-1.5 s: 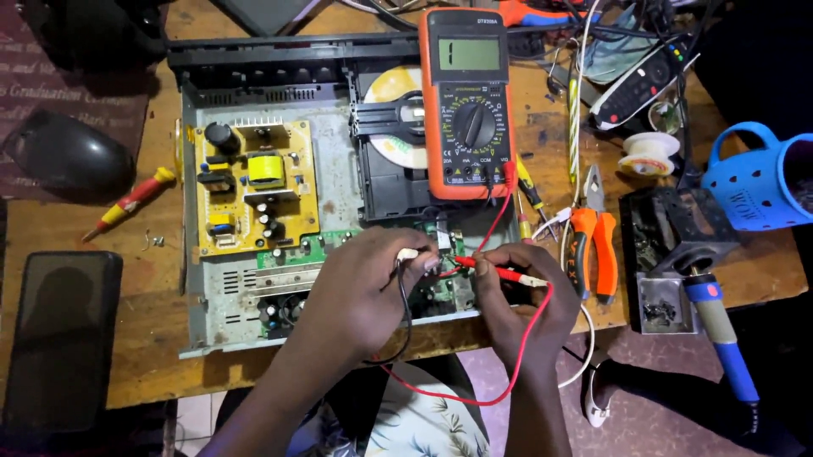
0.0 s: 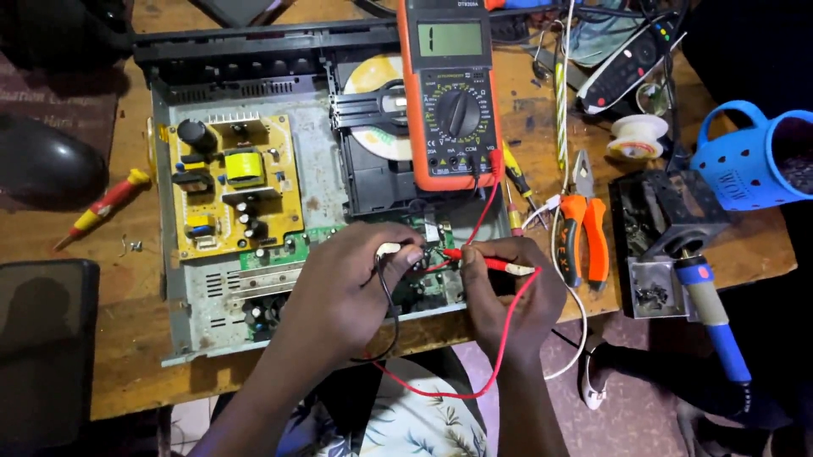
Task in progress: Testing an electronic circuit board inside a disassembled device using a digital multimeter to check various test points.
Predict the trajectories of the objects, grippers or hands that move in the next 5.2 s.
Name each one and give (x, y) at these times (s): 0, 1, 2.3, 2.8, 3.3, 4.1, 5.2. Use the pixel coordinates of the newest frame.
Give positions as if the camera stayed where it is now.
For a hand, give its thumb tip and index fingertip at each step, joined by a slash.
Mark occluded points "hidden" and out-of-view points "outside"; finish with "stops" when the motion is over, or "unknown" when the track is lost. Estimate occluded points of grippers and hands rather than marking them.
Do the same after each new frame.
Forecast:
red multimeter probe: (486, 263) (487, 271) (485, 272) (488, 268) (505, 270) (495, 270) (500, 261)
black multimeter probe: (404, 248) (409, 245) (412, 261) (412, 255) (409, 255) (411, 262) (417, 259)
left hand: (420, 251)/(422, 248) (427, 248)/(423, 248) (426, 262)/(430, 249) (423, 259)/(435, 248) (427, 263)/(429, 251) (430, 269)/(433, 262) (436, 268)/(440, 258)
right hand: (472, 248)/(477, 254) (475, 257)/(470, 264) (469, 260)/(471, 255) (469, 256)/(475, 250) (487, 254)/(481, 261) stops

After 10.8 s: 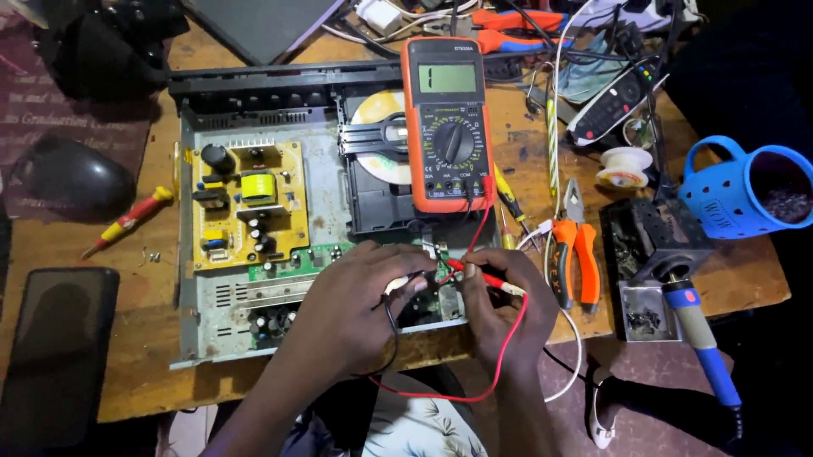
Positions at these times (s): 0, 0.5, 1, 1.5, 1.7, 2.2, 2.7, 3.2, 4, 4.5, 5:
red multimeter probe: (486, 278) (487, 279) (487, 276) (488, 277) (488, 277) (487, 278) (487, 278) (490, 282) (491, 282) (402, 269) (382, 262)
black multimeter probe: (412, 278) (413, 277) (412, 277) (411, 278) (411, 278) (411, 278) (411, 278) (409, 283) (286, 280) (295, 262) (308, 259)
left hand: (426, 284)/(434, 271) (424, 284)/(434, 269) (429, 283)/(435, 270) (427, 282)/(434, 270) (427, 282)/(433, 271) (426, 281)/(434, 271) (426, 283)/(433, 272) (423, 289)/(435, 281) (305, 276)/(310, 266) (313, 265)/(317, 252) (316, 253)/(325, 261)
right hand: (473, 262)/(466, 263) (473, 263)/(464, 264) (475, 262)/(468, 261) (474, 262)/(468, 260) (474, 261)/(468, 261) (473, 261)/(468, 261) (475, 263)/(469, 260) (473, 266)/(469, 267) (483, 266)/(476, 261) (377, 266)/(380, 261) (362, 257)/(368, 257)

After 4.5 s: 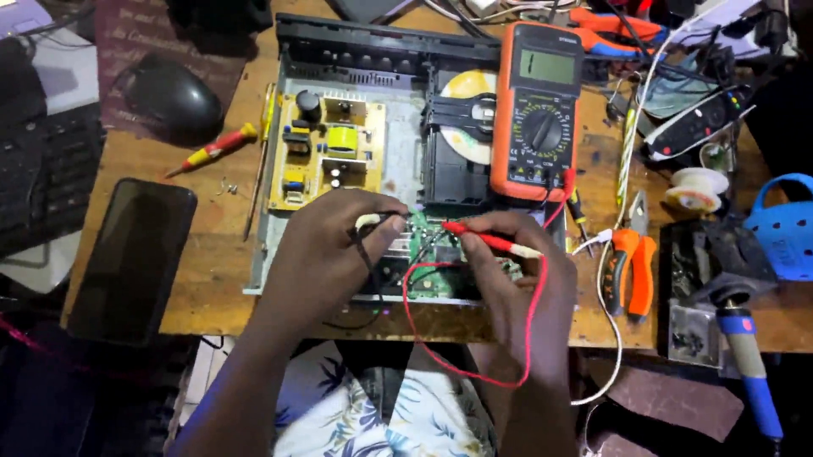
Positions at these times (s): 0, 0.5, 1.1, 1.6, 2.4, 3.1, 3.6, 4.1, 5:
red multimeter probe: (490, 241) (462, 234) (461, 218) (461, 214) (460, 218) (422, 200) (396, 190) (403, 192) (402, 186)
black multimeter probe: (382, 217) (391, 212) (403, 186) (409, 181) (417, 194) (463, 229) (469, 222) (448, 206) (436, 211)
left hand: (402, 223)/(401, 212) (409, 211)/(405, 223) (404, 179)/(399, 211) (413, 186)/(403, 208) (420, 201)/(409, 218) (453, 233)/(477, 204) (407, 208)/(417, 184) (407, 210)/(414, 216) (403, 206)/(416, 211)
right hand: (466, 234)/(468, 231) (445, 225)/(447, 227) (446, 204)/(451, 213) (444, 200)/(449, 211) (444, 209)/(446, 219) (450, 231)/(442, 202) (471, 216)/(467, 205) (443, 216)/(442, 203) (425, 218)/(422, 203)

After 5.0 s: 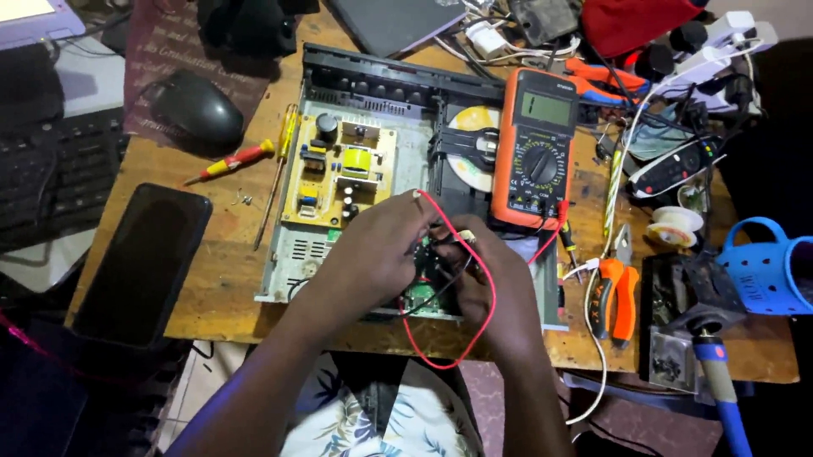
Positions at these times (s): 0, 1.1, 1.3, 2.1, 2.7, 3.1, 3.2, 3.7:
red multimeter probe: (418, 213) (415, 227) (414, 243) (457, 449) (436, 402) hidden hidden hidden
black multimeter probe: (453, 239) (475, 252) (485, 263) (449, 434) (449, 379) (451, 408) stops
left hand: (418, 231)/(429, 237) (414, 251)/(440, 245) (426, 255)/(435, 254) outside (337, 387)/(370, 377) (316, 271)/(324, 252) (327, 270)/(341, 252) (333, 283)/(347, 268)
right hand: (439, 244)/(436, 230) (459, 266)/(457, 226) (465, 256)/(466, 243) (453, 426)/(432, 399) (480, 388)/(457, 378) (509, 372)/(501, 389) (511, 365)/(505, 389) (568, 381)/(556, 382)

